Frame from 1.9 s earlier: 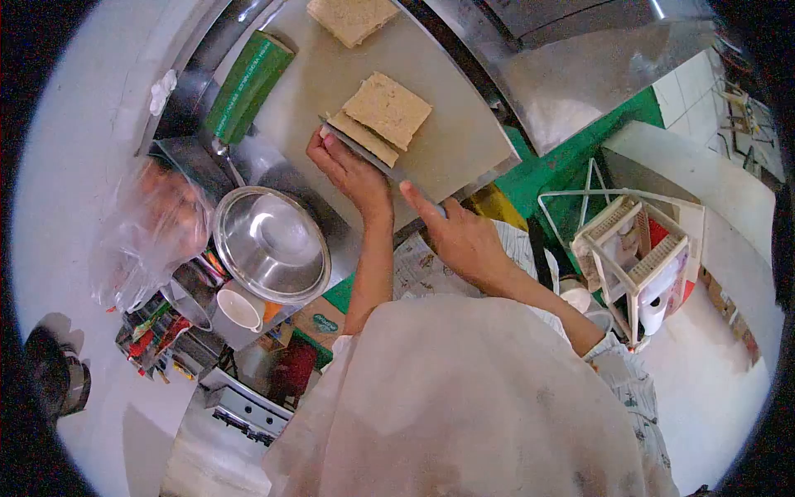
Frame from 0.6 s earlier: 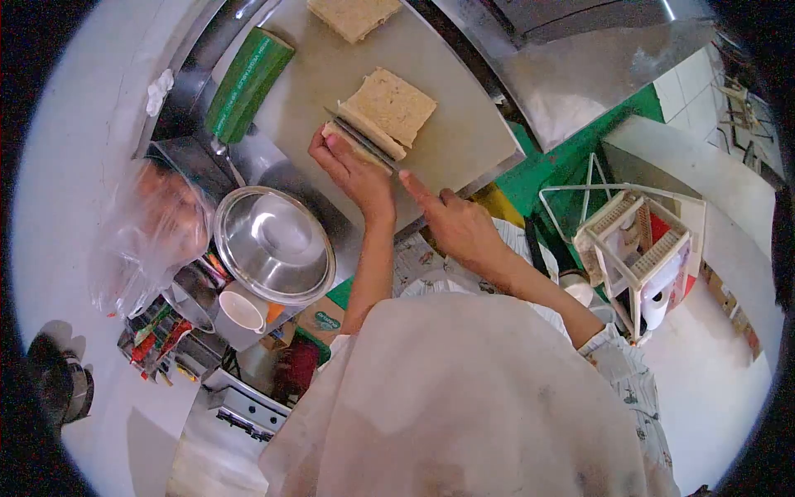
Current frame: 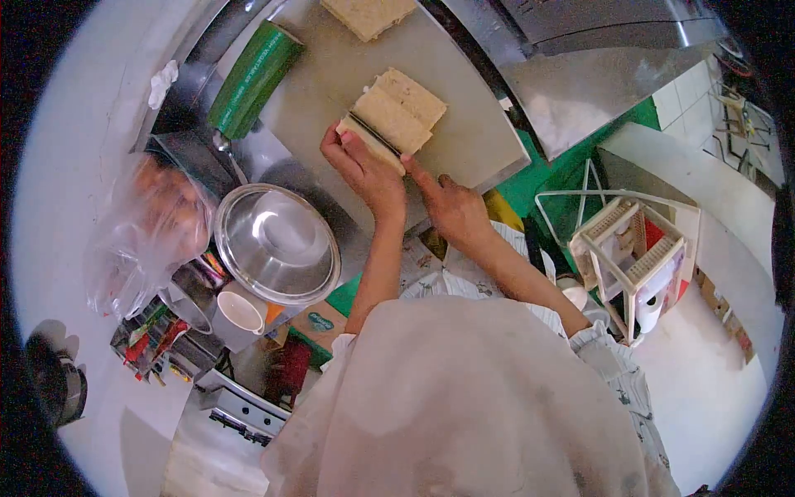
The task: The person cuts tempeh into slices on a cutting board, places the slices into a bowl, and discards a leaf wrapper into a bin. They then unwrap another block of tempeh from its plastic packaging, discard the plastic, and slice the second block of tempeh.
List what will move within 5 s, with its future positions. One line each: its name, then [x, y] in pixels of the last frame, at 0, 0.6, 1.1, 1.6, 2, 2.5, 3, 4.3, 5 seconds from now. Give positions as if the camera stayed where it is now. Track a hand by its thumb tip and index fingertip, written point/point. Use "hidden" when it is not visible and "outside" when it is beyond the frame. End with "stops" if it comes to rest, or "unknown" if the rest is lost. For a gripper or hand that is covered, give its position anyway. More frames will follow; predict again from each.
grey kitchen knife: [391, 149] [399, 154] [391, 141] [404, 140] [393, 172] [387, 172] [381, 165] [391, 166] [375, 155]
right hand: [431, 190]/[409, 154] [454, 210]/[432, 169] [441, 198]/[425, 159] [447, 195]/[430, 158] [444, 227]/[427, 186] [447, 241]/[423, 193] [445, 237]/[414, 187] [452, 235]/[421, 188] [433, 217]/[401, 170]

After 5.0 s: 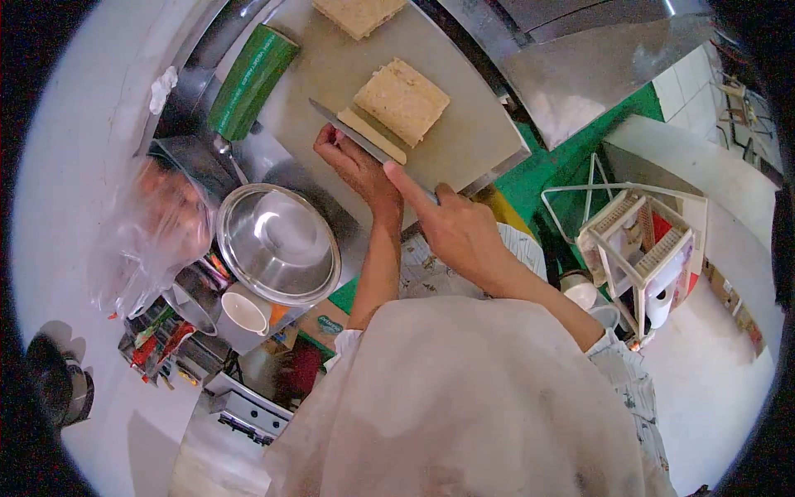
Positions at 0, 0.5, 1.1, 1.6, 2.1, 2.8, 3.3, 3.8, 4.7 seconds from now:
grey kitchen knife: [370, 149] [385, 151] [372, 147] [407, 161] [397, 156] [390, 142] [401, 157] [391, 151] [385, 144]
left hand: [338, 130]/[338, 121] [342, 122]/[341, 116] [340, 129]/[340, 121] [360, 124]/[353, 118] [355, 126]/[352, 119] [359, 124]/[355, 119] [354, 126]/[352, 121] stops
right hand: [431, 210]/[396, 162] [445, 218]/[417, 169] [427, 207]/[397, 161] [451, 221]/[441, 179] [445, 222]/[427, 171] [435, 200]/[413, 154] [448, 223]/[433, 170] [446, 214]/[421, 167] [432, 204]/[408, 157]

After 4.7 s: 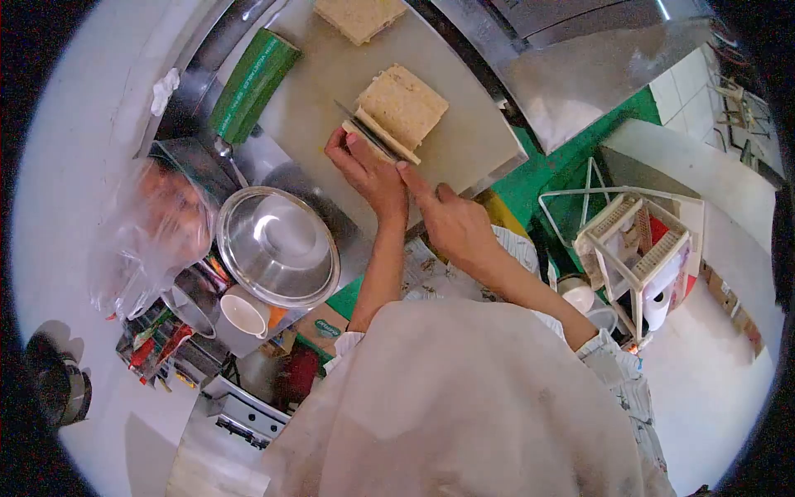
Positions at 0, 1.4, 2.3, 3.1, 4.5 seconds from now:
grey kitchen knife: [384, 148] [401, 164] [353, 202] [290, 260] [290, 260]
tempeh block: [370, 143] [372, 151] [317, 206] [316, 218] [389, 208]
left hand: [351, 134]/[348, 128] [338, 141]/[337, 133] [287, 223]/[252, 224] [293, 243]/[265, 225] [362, 246]/[317, 200]
right hand: [430, 208]/[407, 162] [459, 213]/[442, 179] [424, 214]/[408, 190] [419, 91]/[435, 70] [381, 110]/[375, 82]

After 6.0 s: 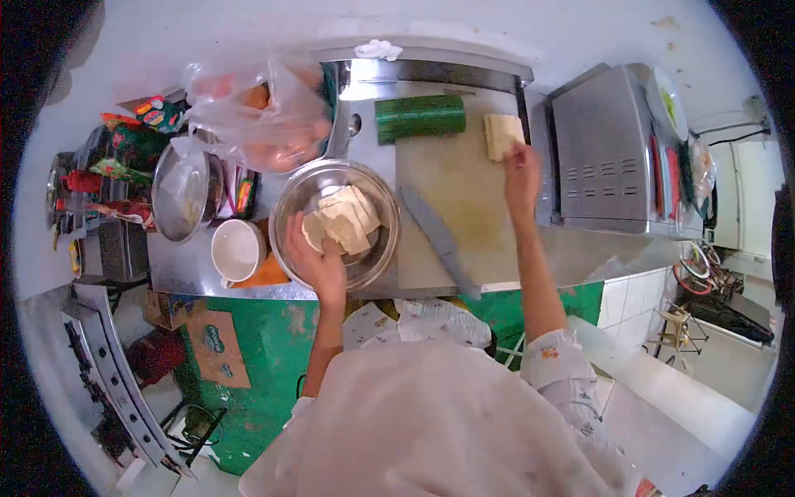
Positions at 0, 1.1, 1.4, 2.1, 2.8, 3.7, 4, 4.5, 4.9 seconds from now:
square stack of tempeh slices: [504, 137] [495, 151] [346, 228] [327, 239] [341, 240] [332, 244] stops
left hand: [326, 234]/[301, 210] [310, 251]/[294, 235] [290, 246]/[275, 228] [293, 227]/[284, 209] [344, 232]/[336, 213] [382, 244]/[374, 225] [417, 234]/[416, 214] [510, 414]/[518, 412] outside
right hand: [506, 148]/[514, 141] [501, 151]/[497, 148] [344, 237]/[350, 201] [453, 196]/[449, 193] [464, 218]/[461, 213] [478, 193]/[478, 187] [523, 221]/[520, 215] [517, 418]/[519, 411] outside

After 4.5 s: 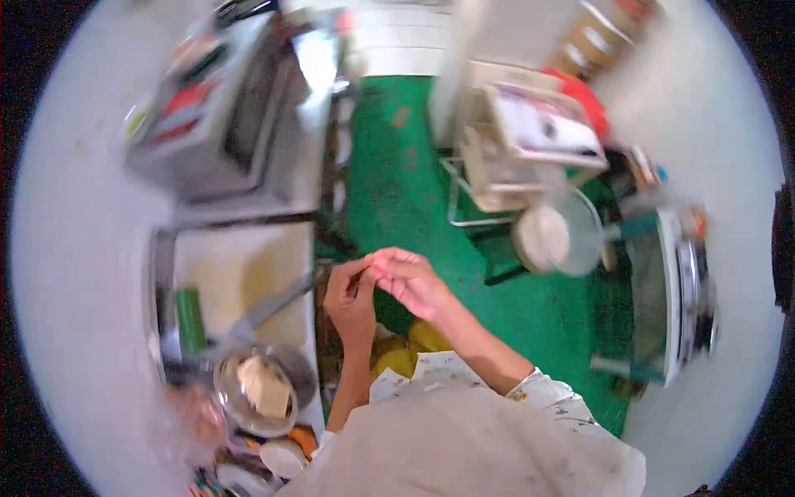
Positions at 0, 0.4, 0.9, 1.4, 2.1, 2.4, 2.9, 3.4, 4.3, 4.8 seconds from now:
left hand: [371, 268]/[368, 258] [601, 316]/[602, 313] [654, 293]/[657, 288] [679, 208]/[680, 203] [639, 96]/[638, 92] [622, 65]/[620, 61] [600, 68]/[595, 66] [611, 85]/[607, 84] [636, 97]/[633, 100] [629, 105]/[626, 107]
right hand: [382, 255]/[374, 253] [611, 318]/[607, 314] [657, 291]/[656, 289] [679, 206]/[678, 205] [639, 94]/[637, 93] [618, 65]/[616, 65] [582, 37]/[579, 36] [577, 56]/[575, 56] [566, 61]/[564, 61] [573, 65]/[571, 64]

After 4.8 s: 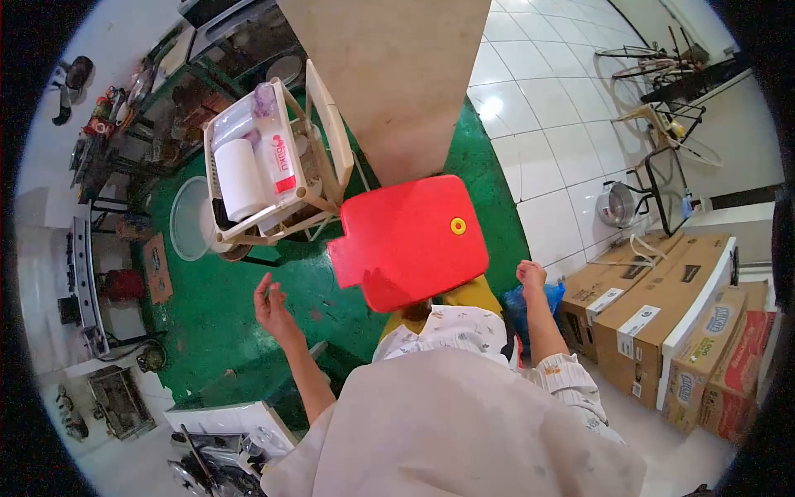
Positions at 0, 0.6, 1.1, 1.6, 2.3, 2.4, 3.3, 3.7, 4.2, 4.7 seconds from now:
red pedal bin lid: [414, 241] [382, 227] [391, 227] [386, 246] [386, 246] [386, 246] [386, 246] [386, 246] [386, 246] hidden
left hand: [272, 283]/[267, 273] [275, 276]/[271, 266] [264, 292]/[258, 283] [281, 292]/[275, 284] [209, 336]/[205, 330] [196, 343]/[192, 338] [138, 320]/[137, 318] [105, 263]/[104, 260] [105, 180]/[106, 177] [120, 96]/[122, 93]
right hand: [521, 260]/[522, 255] [504, 245]/[502, 244] [510, 258]/[510, 260] [529, 274]/[527, 275] [252, 297]/[250, 295] [224, 316]/[223, 314] [117, 269]/[117, 269] [132, 221]/[133, 220] [137, 140]/[139, 139] [156, 80]/[158, 73]

